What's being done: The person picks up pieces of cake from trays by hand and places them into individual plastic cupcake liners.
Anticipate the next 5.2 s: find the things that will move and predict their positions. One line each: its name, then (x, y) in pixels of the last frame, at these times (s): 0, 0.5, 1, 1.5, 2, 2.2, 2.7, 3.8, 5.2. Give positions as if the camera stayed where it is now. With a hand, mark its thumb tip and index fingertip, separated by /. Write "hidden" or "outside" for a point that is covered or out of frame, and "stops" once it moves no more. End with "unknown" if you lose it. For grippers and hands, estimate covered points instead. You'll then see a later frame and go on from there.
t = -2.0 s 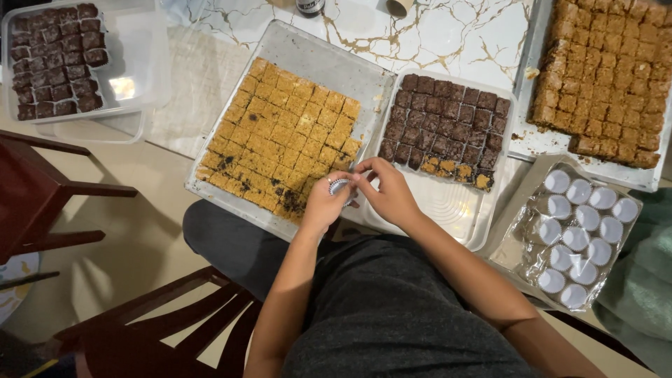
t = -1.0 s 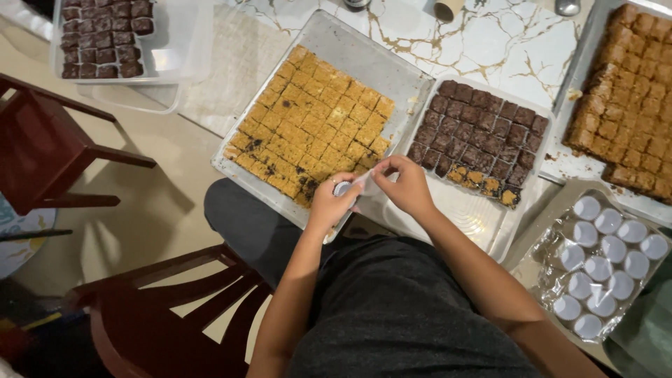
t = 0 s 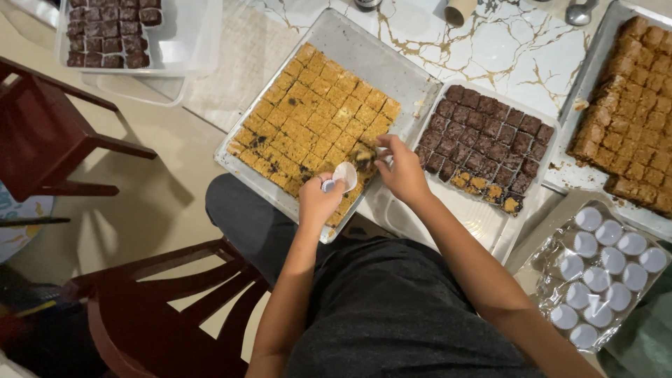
stack of white cupcake liners: (329, 186) (314, 186) (350, 162) (370, 152) (385, 100) (388, 100) (393, 99) (395, 172) (372, 182)
single white cupcake liner: (345, 176) (328, 181) (368, 155) (392, 141) (402, 112) (401, 106) (400, 89) (403, 147) (432, 190)
yellow crumb-topped chocolate cake square: (364, 159) (367, 162) (397, 154) (408, 147) (426, 140) (438, 141) (435, 128) (413, 144) (443, 192)
left hand: (342, 179)/(339, 180) (322, 181)/(322, 166) (375, 152)/(370, 147) (397, 147)/(391, 138) (402, 97)/(397, 97) (415, 86)/(408, 86) (405, 96)/(404, 94) (393, 144)/(403, 139) (382, 183)/(385, 157)
right hand: (376, 162)/(380, 140) (361, 172)/(370, 148) (398, 166)/(397, 152) (401, 164)/(413, 146) (420, 151)/(430, 138) (431, 153)/(441, 144) (431, 140)/(434, 129) (407, 161)/(416, 132) (439, 204)/(448, 183)

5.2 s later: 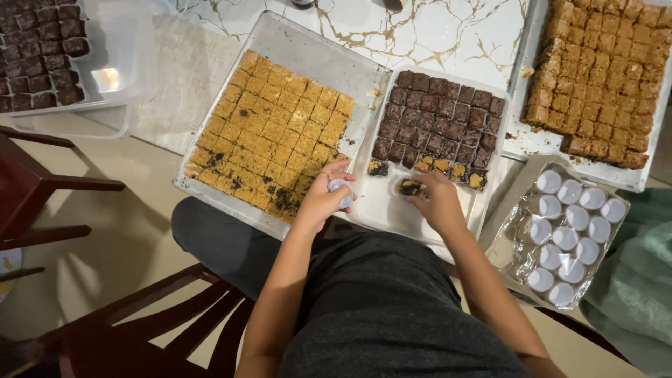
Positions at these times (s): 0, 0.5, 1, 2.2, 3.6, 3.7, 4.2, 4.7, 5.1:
stack of white cupcake liners: (339, 190) (360, 200) (380, 186) (337, 187) (281, 198) (280, 198) (280, 198) (293, 197) (317, 206)
single white cupcake liner: (400, 188) (395, 178) (395, 172) stops
yellow crumb-topped chocolate cake square: (411, 188) (397, 172) (396, 167) (391, 169) stops
single white cupcake liner: hidden hidden hidden (356, 182) (298, 183) (298, 184) (297, 183) (303, 189) (316, 187)
yellow crumb-topped chocolate cake square: (336, 162) (336, 162) (336, 162) (336, 162) (336, 162) (336, 162) (327, 166) (312, 181) (324, 184)
left hand: (348, 190)/(348, 164) (371, 203)/(371, 193) (392, 191)/(379, 177) (356, 181)/(359, 178) (291, 185)/(292, 188) (290, 185)/(293, 190) (289, 186)/(289, 188) (301, 182)/(300, 178) (313, 186)/(320, 186)
right hand: (409, 201)/(414, 179) (399, 184)/(402, 169) (399, 182)/(404, 176) (360, 184)/(365, 180) (349, 167)/(349, 154) (340, 169)/(342, 156) (336, 188)/(318, 167) (311, 200)/(305, 175) (330, 199)/(321, 177)

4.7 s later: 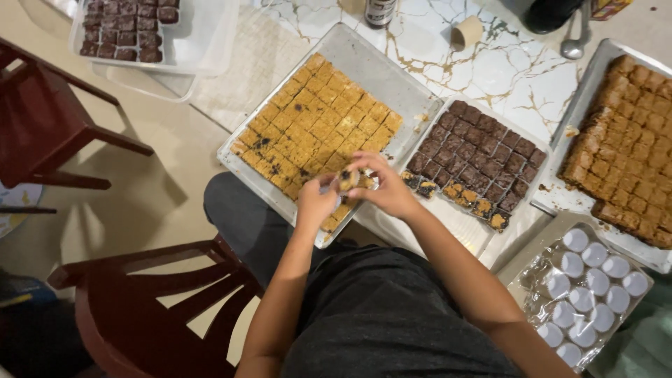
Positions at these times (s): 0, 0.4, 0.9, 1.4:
stack of white cupcake liners: (327, 190) (346, 205) (352, 212) (358, 213)
single white cupcake liner: (338, 185) (349, 187) (364, 188) (369, 194)
yellow crumb-topped chocolate cake square: (349, 180) (359, 185) (373, 192) (374, 192)
left hand: (338, 178)/(337, 175) (347, 185)/(353, 186) (358, 195)/(361, 199) (375, 192)/(379, 186)
right hand: (348, 196)/(348, 170) (366, 199)/(364, 176) (376, 205)/(376, 187) (379, 214)/(375, 185)

